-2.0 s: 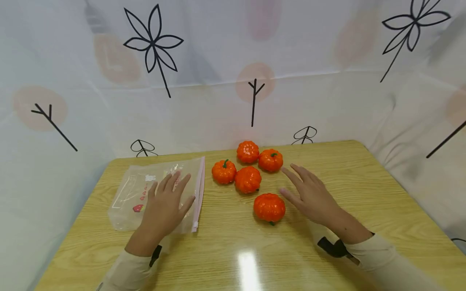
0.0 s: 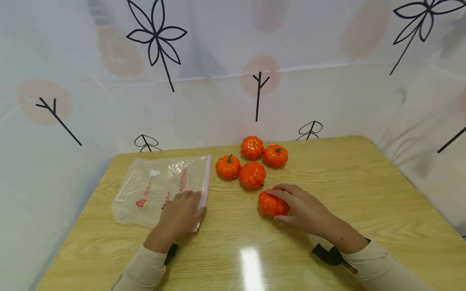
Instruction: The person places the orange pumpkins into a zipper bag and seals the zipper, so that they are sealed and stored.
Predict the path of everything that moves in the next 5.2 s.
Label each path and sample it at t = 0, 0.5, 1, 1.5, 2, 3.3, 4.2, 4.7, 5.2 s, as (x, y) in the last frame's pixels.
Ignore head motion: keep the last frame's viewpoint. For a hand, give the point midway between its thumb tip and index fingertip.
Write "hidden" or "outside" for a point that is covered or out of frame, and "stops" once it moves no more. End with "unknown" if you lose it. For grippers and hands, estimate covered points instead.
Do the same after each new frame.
clear zipper bag with pink zipper: (164, 191) (164, 195) (165, 201) (163, 203) (163, 202) (168, 205) (171, 202) (175, 200) (176, 201)
small orange pumpkin: (274, 203) (274, 202) (274, 202) (267, 196) (238, 186) (222, 191) (222, 196) stops
left hand: (209, 202) (211, 208) (210, 212) (207, 213) (208, 211) (213, 204) (212, 198) (213, 198) (216, 199)
right hand: (277, 207) (278, 207) (279, 207) (272, 197) (244, 185) (233, 181) (233, 187) (232, 188) (228, 191)

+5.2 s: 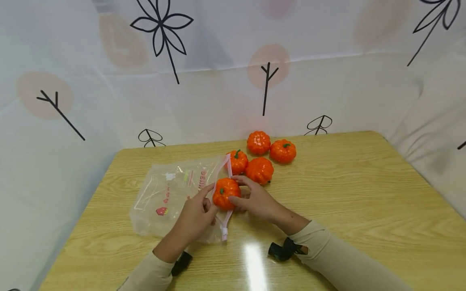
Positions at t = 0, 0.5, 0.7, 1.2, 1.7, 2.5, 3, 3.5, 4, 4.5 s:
small orange pumpkin: (226, 194) (226, 196) (225, 196) (224, 199) (224, 198) (222, 197) (220, 198) stops
right hand: (235, 188) (234, 193) (234, 193) (234, 196) (234, 195) (236, 196) (236, 199) (236, 199) (235, 199) (245, 184)

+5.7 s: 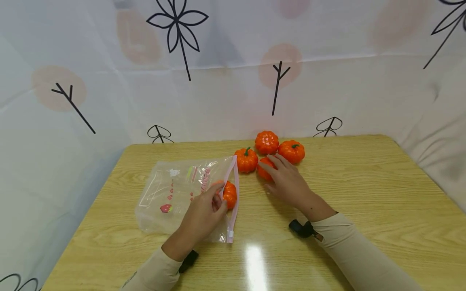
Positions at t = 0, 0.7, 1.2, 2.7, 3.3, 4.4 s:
small orange pumpkin: (224, 196) (224, 196) (224, 196) (224, 196) (224, 196) (215, 197)
small orange pumpkin: (270, 168) (274, 169) (272, 168) (252, 186) (249, 188) (243, 192)
right hand: (270, 175) (276, 170) (273, 167) (257, 178) (255, 178) (249, 184)

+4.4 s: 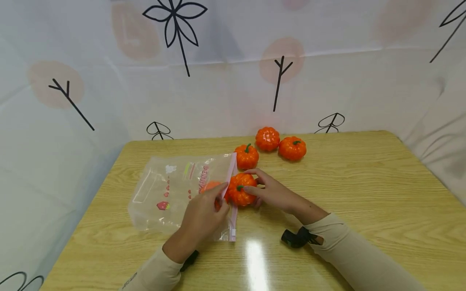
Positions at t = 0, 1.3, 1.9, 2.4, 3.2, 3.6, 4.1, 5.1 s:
small orange pumpkin: (214, 195) (209, 196) (204, 197) (204, 198) (205, 198) (204, 198) (202, 199) (192, 202)
small orange pumpkin: (242, 190) (239, 191) (236, 193) (236, 193) (235, 190) (233, 190) (231, 191) (224, 195)
right hand: (249, 181) (247, 183) (244, 186) (245, 187) (245, 184) (247, 185) (247, 186) (244, 192)

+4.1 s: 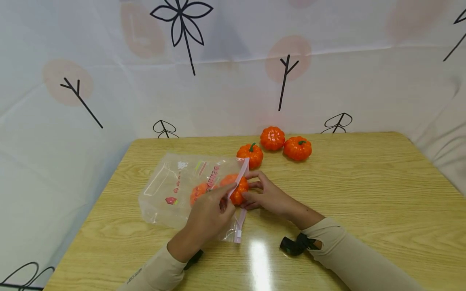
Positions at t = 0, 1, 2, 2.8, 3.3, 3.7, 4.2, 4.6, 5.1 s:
small orange pumpkin: (205, 196) (194, 200) (185, 202) stops
small orange pumpkin: (234, 189) (227, 194) (219, 193) stops
small orange pumpkin: (250, 157) (250, 157) (250, 157) (250, 157) (249, 157) (250, 158) (256, 166) (260, 175) (260, 175)
right hand: (250, 185) (247, 191) (246, 193) (261, 160) (254, 157) (254, 159) (262, 167) (266, 175) (265, 176)

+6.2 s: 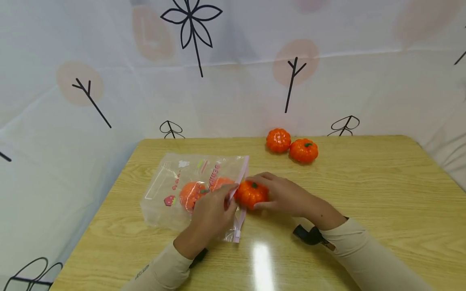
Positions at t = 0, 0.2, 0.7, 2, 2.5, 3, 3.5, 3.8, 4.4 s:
clear zipper bag with pink zipper: (195, 195) (196, 194) (198, 194) (206, 194) stops
small orange pumpkin: (223, 191) (221, 190) (217, 190) (217, 187) (217, 185) (216, 184) (214, 183) (213, 182) (204, 177)
small orange pumpkin: (252, 194) (251, 195) (249, 196) (246, 194) (247, 191) (248, 190) (244, 190) (241, 190) (230, 184)
left hand: (243, 194) (243, 193) (244, 193) (249, 195) (251, 195) (243, 199) (246, 203) stops

